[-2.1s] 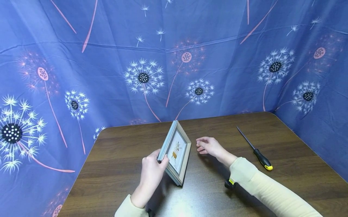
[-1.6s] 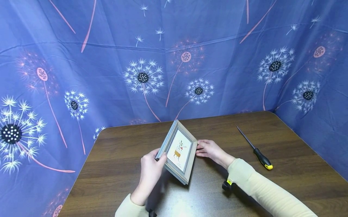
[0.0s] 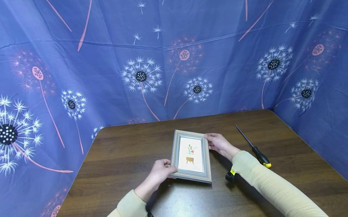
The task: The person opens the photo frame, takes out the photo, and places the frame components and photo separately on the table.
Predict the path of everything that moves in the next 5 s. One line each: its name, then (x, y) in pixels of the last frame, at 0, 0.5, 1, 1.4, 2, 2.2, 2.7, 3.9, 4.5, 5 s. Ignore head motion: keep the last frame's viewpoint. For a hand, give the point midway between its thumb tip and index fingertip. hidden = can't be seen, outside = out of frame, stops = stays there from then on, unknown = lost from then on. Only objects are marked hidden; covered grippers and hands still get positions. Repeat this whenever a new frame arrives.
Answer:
gray wooden picture frame: (191, 155) (193, 158) (195, 160) (196, 161) (196, 163) (196, 162) (196, 163) (196, 163) (195, 161) (192, 158)
white photo with plant illustration: (191, 154) (193, 158) (194, 160) stops
left hand: (180, 169) (183, 174) (187, 179) (187, 181) (186, 182) (184, 182) (182, 172) (181, 164) (181, 164) (177, 159)
right hand: (209, 137) (209, 137) (207, 140) (207, 141) (207, 141) (207, 141) (210, 145) (212, 155) (212, 154) (208, 150)

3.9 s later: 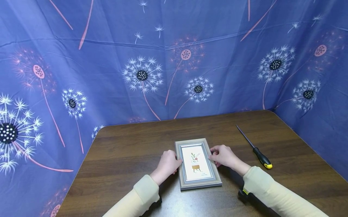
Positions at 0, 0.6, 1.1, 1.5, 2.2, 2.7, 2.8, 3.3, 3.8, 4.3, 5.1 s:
gray wooden picture frame: (197, 163) (196, 162) (193, 158) (185, 154) (172, 146) (165, 144) (163, 144) (157, 145) (154, 146) stops
left hand: (182, 164) (182, 164) (178, 159) (170, 155) (159, 144) (152, 141) (151, 141) (145, 143) (143, 143) (143, 144) (147, 143)
right hand: (213, 156) (213, 154) (209, 150) (202, 146) (188, 140) (181, 139) (180, 138) (172, 140) (170, 142) (169, 144) (178, 141)

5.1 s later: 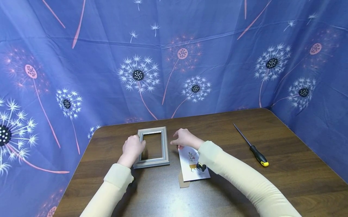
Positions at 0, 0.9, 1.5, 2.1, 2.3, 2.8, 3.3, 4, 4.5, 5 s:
left hand: (144, 143) (174, 157) (182, 168) (184, 166) stops
right hand: (175, 141) (205, 150) (208, 160) (207, 160) stops

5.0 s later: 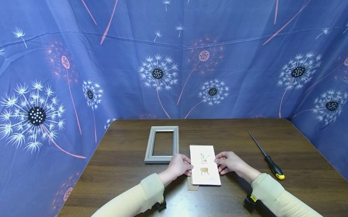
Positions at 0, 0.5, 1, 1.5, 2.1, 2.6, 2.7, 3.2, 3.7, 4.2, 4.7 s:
white photo with plant illustration: (204, 165) (205, 164) (205, 164) (206, 164) (207, 165) (211, 165) (212, 165) (219, 163) (227, 161) (228, 158) (219, 153)
left hand: (196, 168) (196, 167) (195, 167) (194, 167) (196, 169) (195, 170) (195, 170) (194, 169) (194, 168) (194, 172) (197, 154)
right hand: (218, 162) (219, 161) (218, 161) (218, 160) (220, 163) (224, 162) (225, 162) (231, 159) (240, 157) (241, 154) (233, 148)

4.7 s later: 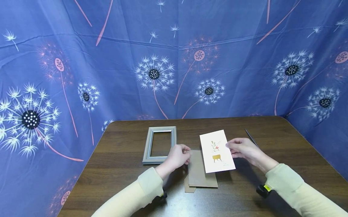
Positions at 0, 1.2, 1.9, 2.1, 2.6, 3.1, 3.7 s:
white photo with plant illustration: (217, 151) (199, 140) (198, 141) (197, 141) (198, 143) (197, 144) hidden
left hand: (195, 153) (191, 137) (190, 137) (190, 138) (187, 142) (187, 137) unknown
right hand: (230, 146) (213, 137) (210, 138) (210, 138) (210, 141) (209, 142) unknown

